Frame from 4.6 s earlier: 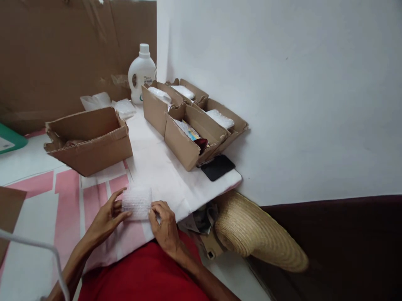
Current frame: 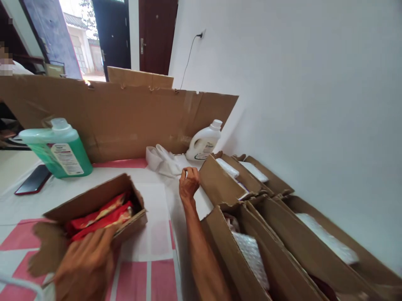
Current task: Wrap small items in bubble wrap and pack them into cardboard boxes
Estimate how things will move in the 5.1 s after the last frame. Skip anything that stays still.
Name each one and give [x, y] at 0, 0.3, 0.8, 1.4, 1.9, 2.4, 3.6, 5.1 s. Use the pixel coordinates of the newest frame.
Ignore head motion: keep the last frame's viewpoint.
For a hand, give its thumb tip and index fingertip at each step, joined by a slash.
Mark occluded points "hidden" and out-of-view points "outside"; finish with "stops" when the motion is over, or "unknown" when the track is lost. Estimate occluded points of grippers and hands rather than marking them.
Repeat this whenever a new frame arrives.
open cardboard box with red packets: [94, 222] [136, 215] [144, 220] stops
bubble wrap sheet: [166, 162] [181, 173] hidden hidden outside outside outside outside
left hand: [113, 240]/[124, 224] [143, 230]/[152, 222] outside outside outside/[143, 287] outside outside outside
right hand: [183, 172]/[180, 172] [204, 166]/[200, 162] unknown

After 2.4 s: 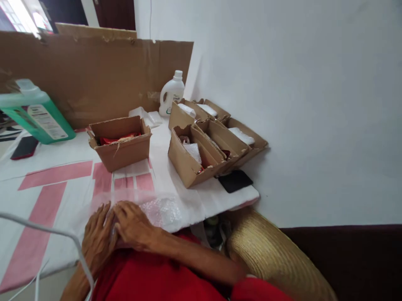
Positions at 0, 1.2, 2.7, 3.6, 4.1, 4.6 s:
bubble wrap sheet: [135, 216] [130, 224] [124, 211] [127, 209] [138, 201] [145, 196]
left hand: [116, 232]/[119, 213] [81, 265]/[92, 242] [115, 239]/[113, 224] [88, 234]/[76, 243] [116, 215]/[109, 225] [145, 205]/[143, 208]
right hand: [113, 229]/[111, 214] [179, 233]/[168, 210] [159, 203]/[159, 198] [125, 239]/[121, 222] [123, 241]/[121, 223] [130, 241]/[130, 234]

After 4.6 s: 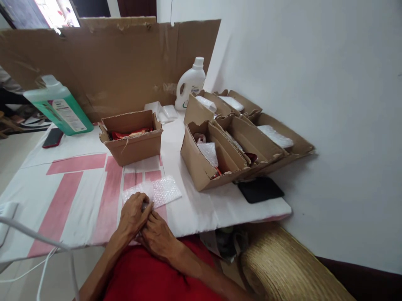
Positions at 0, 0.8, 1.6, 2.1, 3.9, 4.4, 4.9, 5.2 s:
open cardboard box with red packets: [132, 138] [132, 138] [132, 138] [132, 138] [97, 143] [144, 101] [189, 114] [194, 106]
bubble wrap sheet: [151, 194] [150, 196] [164, 189] [162, 191] [189, 113] stops
left hand: [151, 203]/[148, 206] [135, 206]/[125, 202] [180, 189]/[178, 188] [158, 187]/[151, 181] unknown
right hand: [134, 236]/[135, 228] [156, 214]/[152, 204] [165, 218]/[161, 215] [167, 213]/[168, 199] [120, 164]/[130, 139] [158, 109]/[165, 108] [188, 116]/[200, 120] [232, 96]/[228, 95]

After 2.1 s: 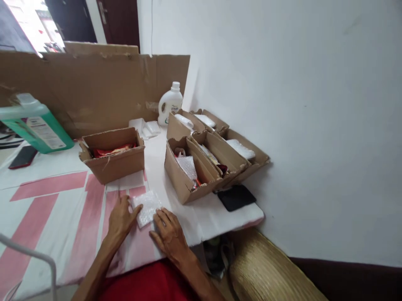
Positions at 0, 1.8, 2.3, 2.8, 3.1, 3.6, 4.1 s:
open cardboard box with red packets: [114, 156] [76, 163] [126, 121] [169, 131] stops
bubble wrap sheet: [187, 166] [187, 166] [187, 166] [187, 166] [187, 166] [189, 174] [194, 172]
bubble wrap sheet: [146, 207] [170, 130] stops
right hand: [151, 231]/[152, 216] [100, 183]/[112, 157] [138, 129]/[146, 127] [168, 134]/[178, 138] [201, 119]/[198, 118] [210, 163]/[197, 143] [213, 142]/[213, 144]

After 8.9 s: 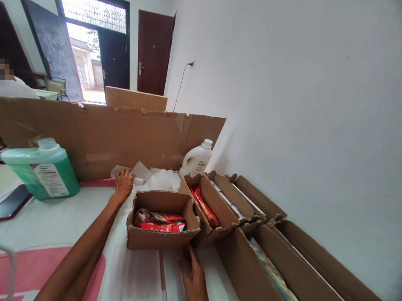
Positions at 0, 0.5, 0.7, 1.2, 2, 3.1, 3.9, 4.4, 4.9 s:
bubble wrap sheet: [129, 174] [53, 268] outside outside outside outside outside outside outside
left hand: [136, 176]/[137, 179] [26, 258]/[49, 249] outside outside outside outside outside outside outside
right hand: [179, 255]/[184, 239] outside/[174, 275] outside unknown

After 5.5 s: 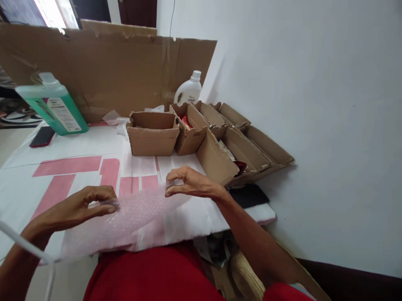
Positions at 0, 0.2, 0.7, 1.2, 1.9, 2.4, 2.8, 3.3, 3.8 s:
bubble wrap sheet: [129, 217] [135, 207] [138, 205] [144, 198] [141, 193] [149, 223] [145, 221] [146, 207] [147, 205]
left hand: [116, 207]/[110, 214] [123, 205]/[112, 207] [125, 191]/[114, 199] [130, 176]/[131, 170] [129, 213]/[123, 191] [104, 253]/[112, 229] [98, 236]/[103, 230] [108, 208]/[105, 208] [125, 222]/[127, 208]
right hand: [163, 198]/[169, 196] [164, 203]/[180, 193] [171, 191]/[182, 194] [175, 170]/[173, 170] [166, 183]/[172, 169] [198, 237]/[184, 216] [196, 221]/[188, 217] [194, 209]/[192, 212] [194, 208]/[193, 211]

